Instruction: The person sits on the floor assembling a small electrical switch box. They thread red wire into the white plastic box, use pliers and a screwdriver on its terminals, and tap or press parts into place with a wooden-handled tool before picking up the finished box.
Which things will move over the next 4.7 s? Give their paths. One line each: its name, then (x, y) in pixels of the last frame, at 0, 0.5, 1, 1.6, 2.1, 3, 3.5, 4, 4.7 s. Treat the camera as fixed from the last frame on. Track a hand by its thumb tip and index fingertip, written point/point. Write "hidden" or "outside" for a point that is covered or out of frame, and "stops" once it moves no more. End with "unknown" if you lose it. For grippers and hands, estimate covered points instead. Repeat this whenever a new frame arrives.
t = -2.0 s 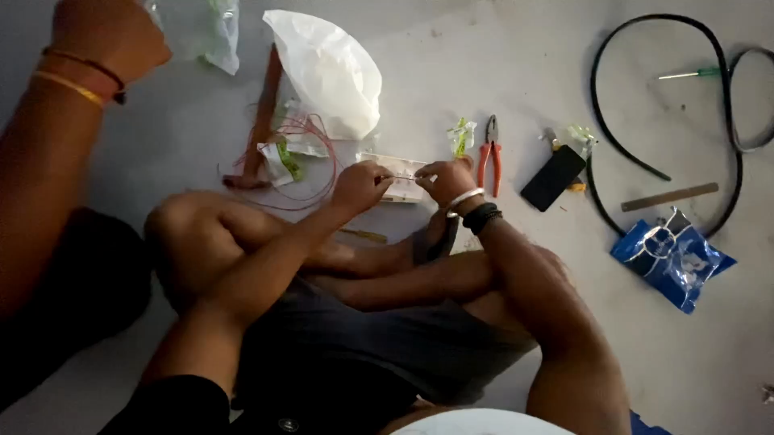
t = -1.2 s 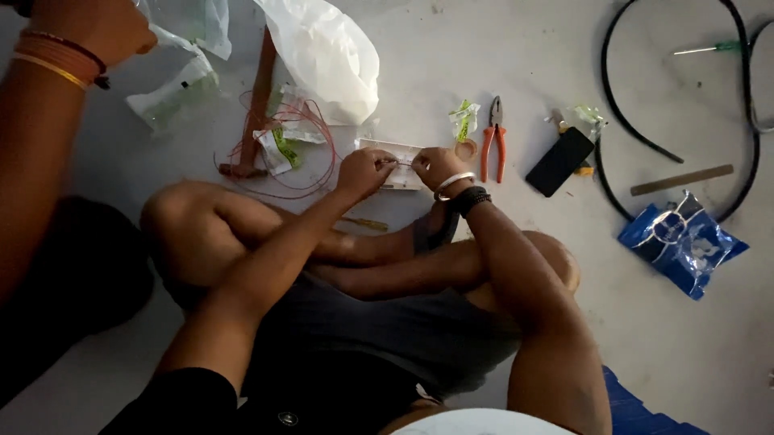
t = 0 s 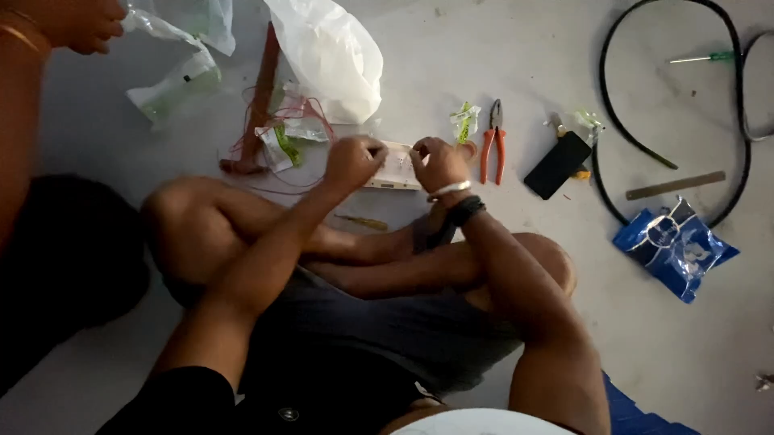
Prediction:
red-handled pliers: (493, 134) (493, 134) (482, 114) (368, 161) (404, 165) (392, 169) (401, 168) (377, 174) (489, 137)
thin red wire: (329, 130) (302, 115) (295, 109) (284, 106) (287, 110) (301, 114) (303, 116) (305, 119) (302, 125)
left hand: (388, 151)/(382, 148) (357, 134)/(357, 127) (367, 134)/(366, 128) (363, 127)/(361, 121) (354, 120)/(354, 119) (378, 148)/(378, 146) (384, 146)/(383, 145) (377, 125)/(354, 154) (377, 128)/(376, 136)
right hand: (409, 156)/(414, 156) (486, 116)/(506, 113) (476, 129)/(473, 137) (385, 186)/(382, 157) (412, 173)/(408, 169) (391, 186)/(395, 175) (400, 182)/(407, 170) (363, 177)/(360, 176) (472, 152)/(485, 156)

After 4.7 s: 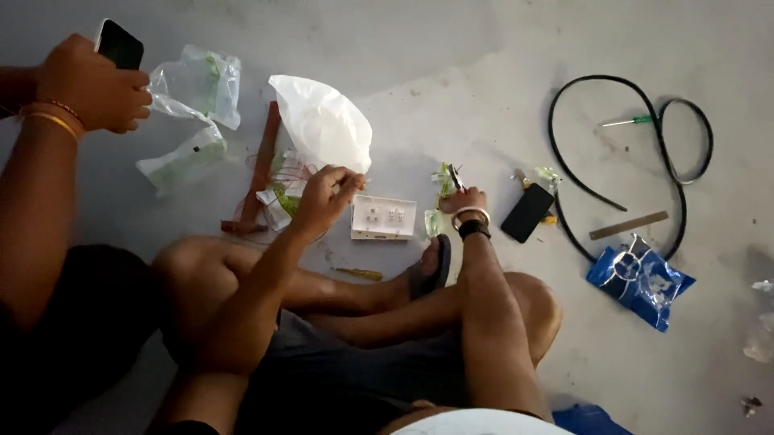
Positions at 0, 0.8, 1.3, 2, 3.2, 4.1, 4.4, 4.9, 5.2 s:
yellow screwdriver: (362, 273) (362, 273) (362, 273) (362, 273) (358, 262) (391, 243) (412, 217) stops
thin red wire: (294, 179) (310, 170) (309, 174) (310, 181) (309, 178) (307, 183) (310, 189) stops
left hand: (361, 179)/(360, 186) (381, 210)/(383, 204) (381, 206)/(381, 202) (383, 210)/(378, 205) (369, 210)/(367, 208) (368, 214)/(366, 213) stops
right hand: (445, 200)/(456, 203) (401, 204)/(402, 198) (395, 199)/(402, 202) (399, 193)/(405, 211) (367, 264)/(368, 254) (402, 235)/(404, 232) (429, 197)/(429, 197) (413, 215)/(420, 200) (413, 215)/(419, 201)

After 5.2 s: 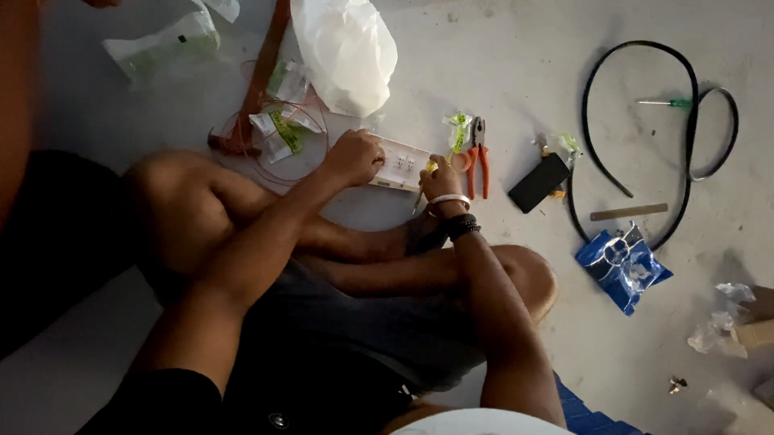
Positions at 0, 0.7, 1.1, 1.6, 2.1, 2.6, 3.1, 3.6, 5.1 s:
yellow screwdriver: (427, 175) (427, 174) (427, 175) (430, 177) (431, 175) (431, 178) (431, 179) (430, 180) (443, 163)
thin red wire: (322, 121) (324, 120) (325, 123) (328, 128) (329, 129) (329, 130) stops
left hand: (381, 164)/(379, 164) (384, 163)/(382, 161) (386, 159)/(385, 161) (388, 154)/(383, 159) (391, 156)/(384, 160) (388, 168)/(385, 164) (392, 165)/(388, 160) (389, 167)/(386, 166) (396, 176)/(390, 172)
right hand: (424, 171)/(432, 156) (423, 171)/(433, 157) (422, 174)/(432, 159) (425, 174)/(433, 162) (426, 176)/(436, 162) (425, 181)/(437, 169) (424, 184)/(436, 170) (423, 185)/(435, 170) (434, 161)/(454, 146)

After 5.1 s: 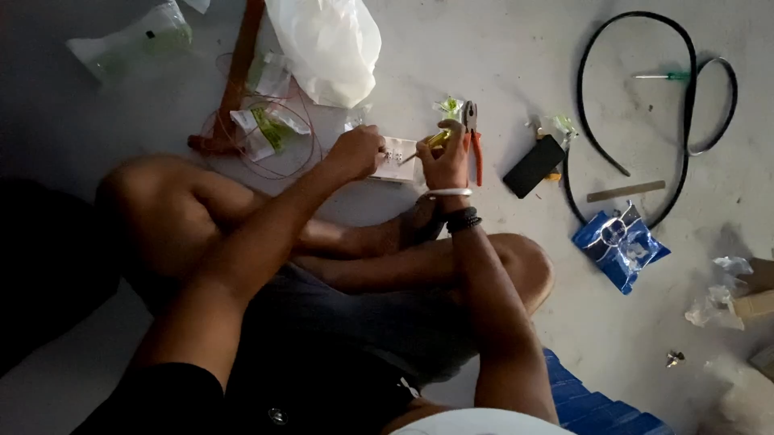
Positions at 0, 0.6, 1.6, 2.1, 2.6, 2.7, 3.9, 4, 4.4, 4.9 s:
yellow screwdriver: (429, 144) (412, 151) hidden hidden hidden hidden (412, 124) (411, 123) hidden hidden
thin red wire: (311, 121) (313, 120) (307, 120) (300, 122) (299, 123) (294, 125) (290, 82) (290, 81) (291, 89) (294, 98)
white plastic switch box: (394, 158) (392, 158) hidden hidden hidden hidden (383, 126) (383, 125) (377, 139) (379, 135)
left hand: (382, 159)/(376, 155) (387, 158)/(381, 155) (383, 166)/(389, 166) (387, 162)/(389, 156) (380, 166)/(383, 160) (381, 167)/(384, 163) (374, 128)/(370, 122) (374, 129)/(370, 122) (369, 136)/(358, 133) (373, 138)/(368, 133)
right hand: (421, 142)/(441, 126) (407, 149)/(412, 141) (402, 163)/(401, 145) unknown

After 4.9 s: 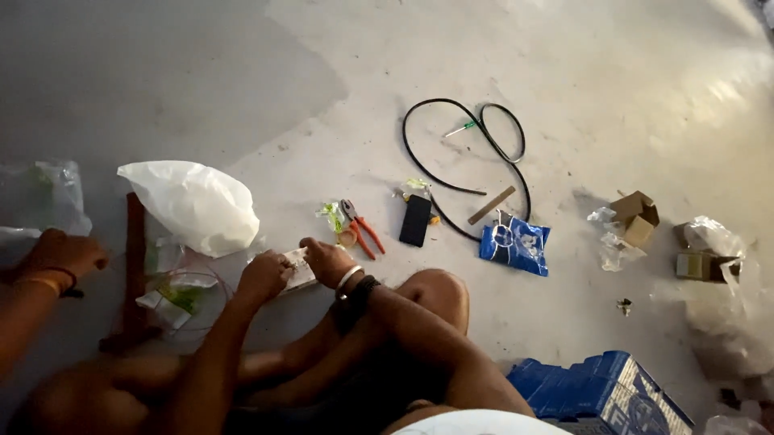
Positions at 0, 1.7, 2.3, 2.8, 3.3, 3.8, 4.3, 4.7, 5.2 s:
red-handled pliers: (357, 224) (357, 224) (351, 221) (347, 220) (349, 213) (291, 296) (294, 306) (310, 293) (293, 310)
thin red wire: (218, 278) (220, 282) (213, 283) (207, 283) (200, 273) (188, 284) (186, 296) stops
white plastic switch box: (296, 267) (298, 289) (289, 274) (280, 261) (271, 265) (257, 278) (254, 287) stops
left hand: (292, 272)/(288, 270) (306, 280)/(303, 270) (292, 277)/(288, 273) (283, 269)/(272, 267) (264, 274)/(263, 273) (263, 281)/(265, 278) (262, 291)/(261, 292) (265, 289)/(264, 289) (268, 295)/(267, 290)
right hand: (308, 257)/(303, 244) (333, 267)/(330, 246) (336, 232)/(326, 216) (343, 233)/(348, 225) (356, 239)/(358, 238) (312, 334)/(302, 327) (329, 340)/(313, 336) (341, 292)/(314, 317) (313, 335)/(307, 345)

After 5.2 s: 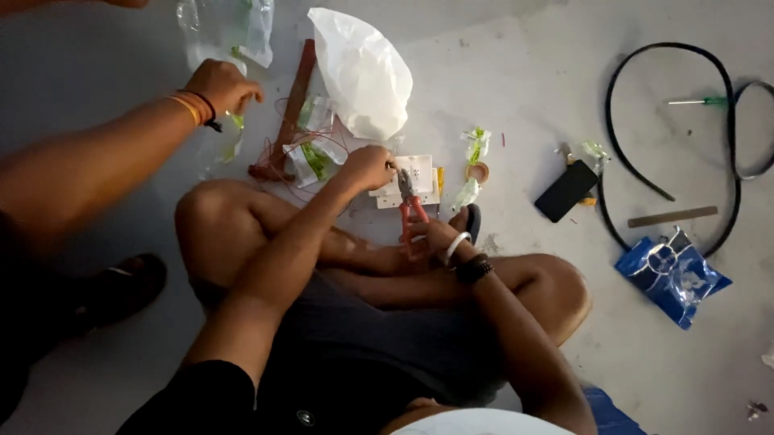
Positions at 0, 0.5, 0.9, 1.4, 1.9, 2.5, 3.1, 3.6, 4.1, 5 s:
red-handled pliers: (410, 203) (412, 204) (411, 205) (405, 209) (496, 156) (484, 159) (417, 192) (418, 194) (414, 189) (384, 191)
thin red wire: (328, 138) (328, 137) (329, 139) (321, 141) (318, 141) (328, 154) (321, 155) (323, 156) (324, 154) (319, 160)
white plastic switch box: (405, 176) (405, 181) (407, 181) (411, 203) stops
left hand: (394, 175)/(395, 170) (394, 184)/(396, 178) (391, 186)/(396, 182) (383, 161)/(381, 162) (384, 151)/(381, 147) (389, 163)/(389, 169) (399, 176)/(400, 176) (401, 177)/(404, 177) (402, 179)/(404, 179) (389, 154)/(369, 179)
right hand: (412, 232)/(402, 236) (414, 217)/(404, 226) (409, 219)/(402, 229) (406, 250)/(394, 236) (481, 170)/(500, 174) (457, 180)/(452, 183) (404, 199)/(399, 200) (405, 199)/(399, 199) (406, 196)/(413, 196) (370, 200)/(367, 202)

